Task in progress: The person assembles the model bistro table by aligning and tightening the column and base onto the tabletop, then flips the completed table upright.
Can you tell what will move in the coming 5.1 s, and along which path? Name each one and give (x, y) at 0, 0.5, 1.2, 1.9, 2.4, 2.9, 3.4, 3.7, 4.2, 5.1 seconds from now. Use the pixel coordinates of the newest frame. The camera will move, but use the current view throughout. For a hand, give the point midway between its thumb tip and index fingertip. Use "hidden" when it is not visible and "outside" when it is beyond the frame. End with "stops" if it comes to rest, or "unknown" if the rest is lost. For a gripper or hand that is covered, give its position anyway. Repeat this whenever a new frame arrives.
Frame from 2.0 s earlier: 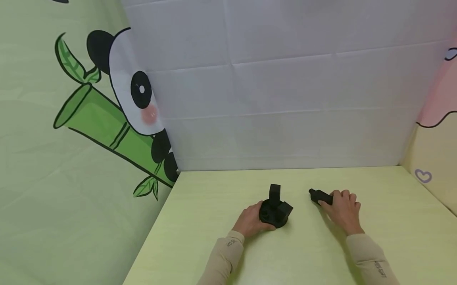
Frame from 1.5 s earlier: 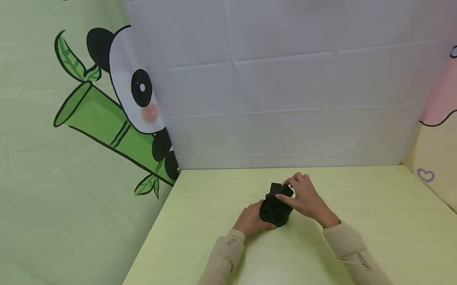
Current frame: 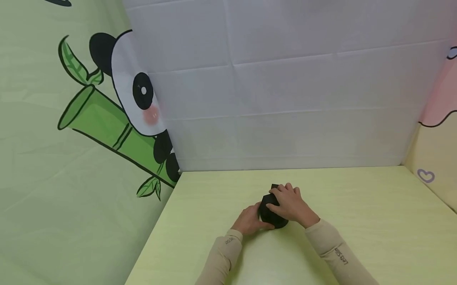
right hand: (262, 199) (264, 200) (268, 202) (265, 202) (261, 207) (261, 207) (262, 207) (263, 209) (257, 205) (257, 203)

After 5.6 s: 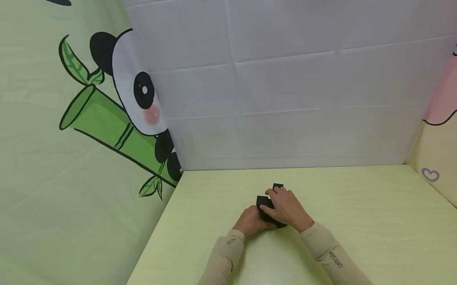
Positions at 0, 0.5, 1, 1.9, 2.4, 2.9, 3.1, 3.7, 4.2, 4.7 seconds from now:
right hand: (259, 201) (260, 201) (260, 200) (258, 198) (261, 198) (264, 198) (265, 198) (266, 200) (268, 201) (268, 205)

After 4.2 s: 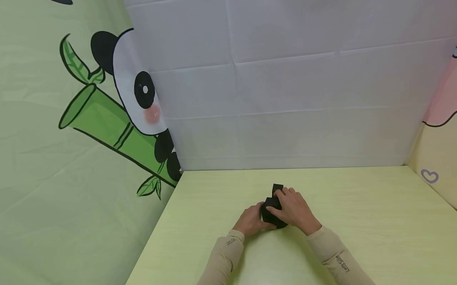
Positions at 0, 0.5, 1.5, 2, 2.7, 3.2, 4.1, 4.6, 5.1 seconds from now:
black table leg: (271, 207) (270, 209) (267, 211) (266, 211) (263, 211) stops
right hand: (267, 203) (267, 207) (261, 208) (260, 210) (260, 210) (260, 210) (256, 207) stops

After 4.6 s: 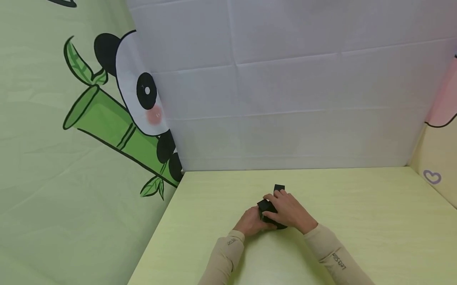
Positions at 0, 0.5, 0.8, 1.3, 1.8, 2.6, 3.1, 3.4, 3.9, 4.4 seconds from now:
black round tabletop with attached legs: (276, 216) (276, 216) (276, 216) (276, 216) (276, 216) (277, 214) (280, 213) (284, 211) (287, 207) (288, 208)
black table leg: (265, 210) (265, 210) (265, 209) (265, 209) (265, 209) (265, 209) (267, 201) (268, 196) hidden hidden
left hand: (267, 216) (267, 216) (268, 216) (268, 215) (267, 217) (265, 217) (266, 212) (266, 208) (271, 203) (269, 207)
right hand: (258, 205) (258, 205) (258, 204) (259, 204) (280, 193) (281, 218) (281, 214) (294, 208) (291, 203) (291, 204)

